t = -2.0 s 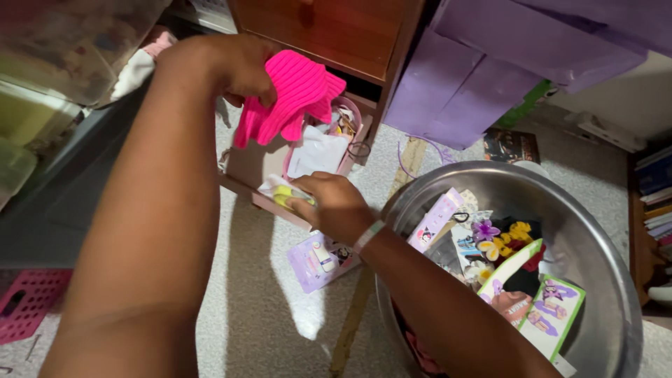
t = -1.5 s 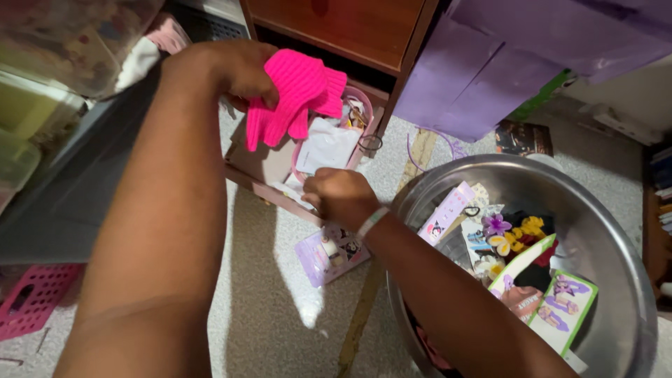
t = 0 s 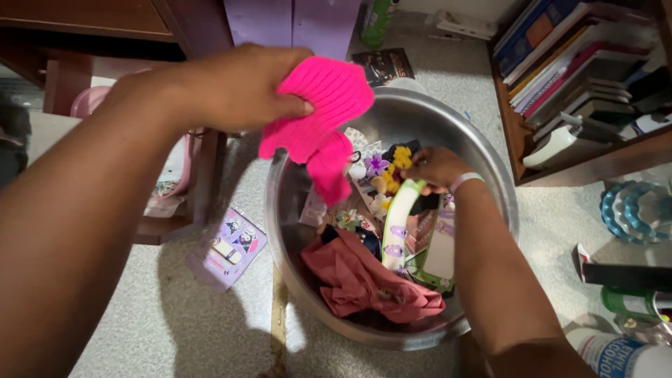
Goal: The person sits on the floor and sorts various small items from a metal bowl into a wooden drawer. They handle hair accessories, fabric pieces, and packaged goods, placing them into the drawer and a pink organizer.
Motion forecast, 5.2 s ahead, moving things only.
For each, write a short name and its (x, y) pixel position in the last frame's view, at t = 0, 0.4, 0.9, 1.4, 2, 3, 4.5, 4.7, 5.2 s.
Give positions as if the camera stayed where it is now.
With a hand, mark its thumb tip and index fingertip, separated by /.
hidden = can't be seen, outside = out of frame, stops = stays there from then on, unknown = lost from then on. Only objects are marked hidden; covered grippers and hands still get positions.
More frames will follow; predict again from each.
hot pink knit glove: (318, 103) (293, 121) (304, 142) (321, 126) (330, 103) outside (266, 46) (88, 14) outside
hot pink knit glove: (332, 168) (348, 184) (348, 184) (356, 179) hidden hidden hidden hidden hidden
black cloth: (404, 153) (404, 153) (404, 153) (404, 153) (387, 113) outside (173, 69) (25, 40) outside
bunch of purple, yellow and red flower hair accessories: (391, 168) (375, 168) (408, 176) (419, 164) (424, 133) (52, 125) (76, 110) stops
white and yellow flower clip: (380, 206) (380, 206) (380, 206) (380, 206) (380, 206) hidden (383, 155) (336, 156) (103, 107)
left hand: (303, 112)/(308, 83) (305, 128)/(336, 37) (299, 129)/(307, 120) (338, 165)/(336, 162) (385, 103)/(381, 91) outside (212, 55)/(211, 38) (98, 34)/(93, 14) outside
right hand: (405, 176)/(414, 169) (374, 175)/(375, 157) (405, 167)/(410, 165) (417, 160)/(418, 155) (422, 111)/(422, 106) (78, 118)/(51, 83) (377, 168)/(382, 148) (330, 165)/(331, 162) (109, 115)/(121, 89)

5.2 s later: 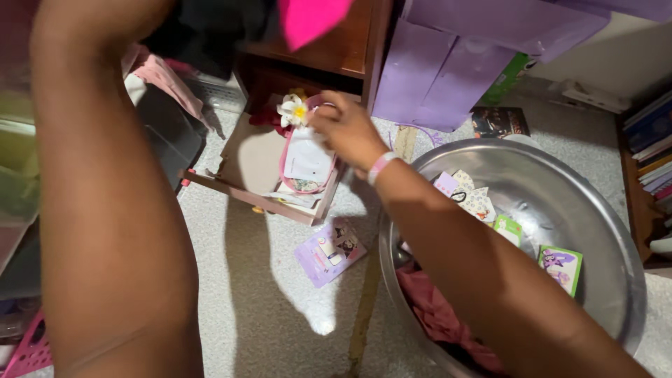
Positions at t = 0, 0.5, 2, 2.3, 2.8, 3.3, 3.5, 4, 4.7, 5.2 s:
hot pink knit glove: (311, 19) (215, 71) (249, 163) (264, 175) (274, 171) stops
black cloth: (210, 31) (218, 116) (252, 102) (272, 124) (273, 124) (285, 127) stops
long lavender cartoon package: (445, 186) (445, 186) (445, 186) (445, 186) (445, 186) (457, 212) (490, 207) (468, 181) (378, 246) (378, 246)
white patterned bow hair tie: (470, 196) (470, 196) (470, 196) (470, 196) (470, 196) (470, 196) (470, 196) (470, 196) (465, 197) (538, 202)
pink satin bow: (441, 315) (441, 315) (441, 315) (441, 315) (441, 315) (441, 315) (441, 315) (441, 315) (441, 315) (477, 339)
left hand: (166, 31)/(156, 13) (217, 108)/(201, 89) (245, 105)/(240, 82) (267, 136)/(254, 109) (267, 123)/(266, 95) (286, 108)/(268, 91) (363, 124)/(358, 108) (452, 171)/(473, 133) (451, 211)/(459, 192) (464, 300)/(471, 284)
right hand: (310, 118)/(315, 100) (420, 189)/(413, 189) (330, 100)/(323, 97) (386, 150)/(382, 147) (495, 177)/(491, 176) (431, 215)/(460, 191) (474, 213)/(469, 190) (476, 183)/(455, 181) (470, 210)/(479, 201) (535, 197)/(538, 189)

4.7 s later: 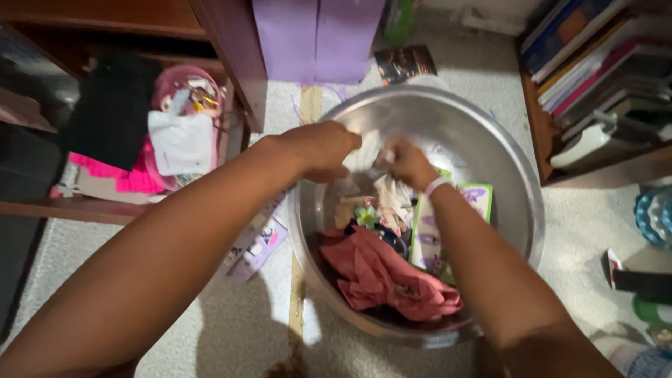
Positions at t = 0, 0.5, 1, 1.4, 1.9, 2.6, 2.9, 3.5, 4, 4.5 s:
white patterned bow hair tie: (365, 153) (434, 142) (437, 146) (366, 199) (416, 105) (339, 121) (324, 153) (371, 119) (324, 90) (146, 149)
pink satin bow: (386, 275) (403, 288) (385, 204) (337, 176) (379, 132) (315, 106) (305, 123) (345, 128) (299, 118) (177, 116)
navy bow and green flower clip bunch: (374, 225) (374, 225) (374, 225) (374, 225) (374, 225) (365, 225) (374, 203) (399, 123) (359, 104) (146, 179)
left hand: (344, 174)/(351, 150) (381, 258)/(385, 240) (400, 155)/(405, 164) (364, 133)/(365, 133) (380, 149)/(376, 125) (348, 97)/(339, 95) (331, 137)/(316, 131) (397, 115)/(393, 109) (360, 97)/(365, 73) (142, 175)/(158, 148)
right hand: (376, 164)/(384, 153) (429, 138)/(432, 130) (427, 140)/(416, 143) (353, 207)/(363, 188) (414, 105)/(404, 98) (392, 238)/(352, 211) (389, 214)/(373, 196) (393, 123)/(395, 91) (382, 106)/(373, 78) (343, 159)/(334, 153)

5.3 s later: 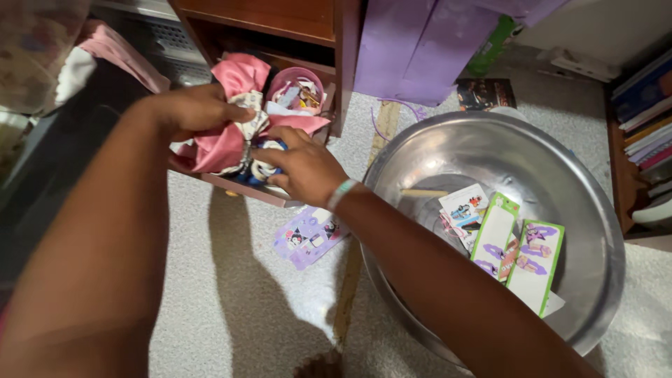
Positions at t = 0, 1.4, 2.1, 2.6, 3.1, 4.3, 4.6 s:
white patterned bow hair tie: (248, 118) (313, 73) (270, 106) (272, 120) stops
pink satin bow: (233, 116) (259, 86) (229, 128) (240, 142) (245, 144) (250, 99) (256, 99)
wooden drawer with round knob: (231, 187) (231, 187) (231, 187) (231, 187) (234, 193) (246, 160) (249, 161)
left hand: (250, 117)/(234, 114) (276, 43)/(273, 49) (228, 103)/(219, 56) (258, 139)/(245, 54) (238, 144)/(275, 85) (236, 83)/(219, 59) (215, 168)/(230, 117)
right hand: (272, 182)/(257, 156) (293, 108)/(296, 104) (271, 193)/(260, 145) (289, 150)/(301, 141) (270, 192)/(265, 189) (308, 153)/(321, 148) (308, 159)/(315, 152)

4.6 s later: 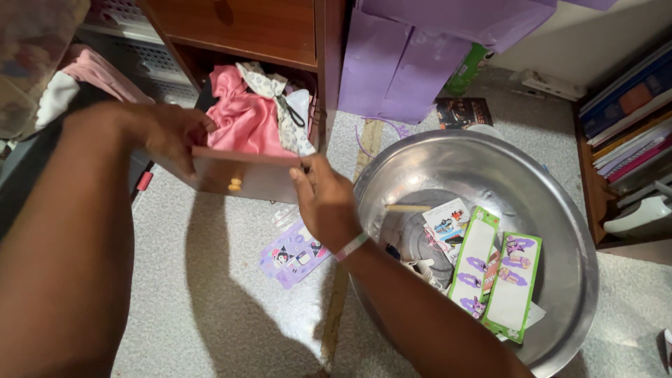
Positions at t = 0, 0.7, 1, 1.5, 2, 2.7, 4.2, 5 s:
green card of purple hair clips: (474, 262) (474, 262) (474, 262) (474, 262) (474, 262) (541, 237) (617, 254) (536, 238)
green card of purple hair clips: (512, 286) (512, 286) (512, 286) (512, 286) (511, 279) (477, 260) (498, 250) (463, 242)
bundle of clear packets and white cord: (418, 271) (418, 271) (418, 271) (418, 271) (429, 295) (417, 250) (415, 254) (423, 227)
wooden drawer with round knob: (235, 176) (250, 114) (253, 103) (249, 95) stops
left hand: (201, 184)/(215, 133) (224, 102)/(167, 40) (238, 94)/(175, 75) (278, 125)/(257, 133) (404, 298)/(425, 265) (412, 243)/(411, 235) (424, 239)/(412, 224) (440, 190)/(442, 192)
right hand: (293, 173)/(301, 166) (303, 126)/(310, 106) (307, 141)/(305, 121) (475, 178)/(476, 182) (508, 266)/(521, 263) (460, 247)/(486, 242) (488, 235)/(464, 227) (444, 223)/(430, 212)

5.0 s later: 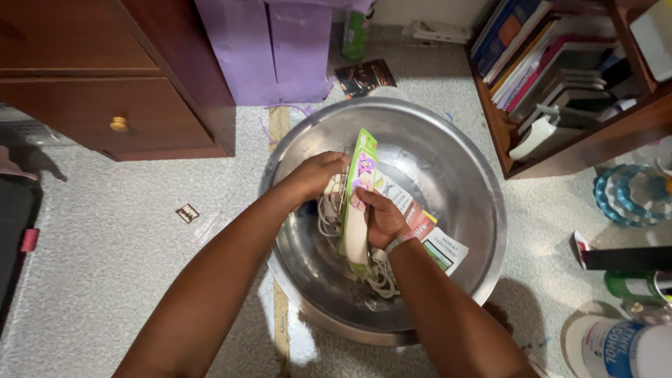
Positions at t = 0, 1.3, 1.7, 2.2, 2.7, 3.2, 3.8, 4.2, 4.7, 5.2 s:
green card of purple hair clips: (357, 197) outside hidden hidden outside hidden outside hidden hidden hidden
green card of purple hair clips: (360, 208) outside outside hidden outside outside outside outside stops
bundle of clear packets and white cord: (334, 202) outside hidden hidden hidden hidden hidden hidden hidden hidden
right hand: (359, 191)/(346, 183) outside outside unknown

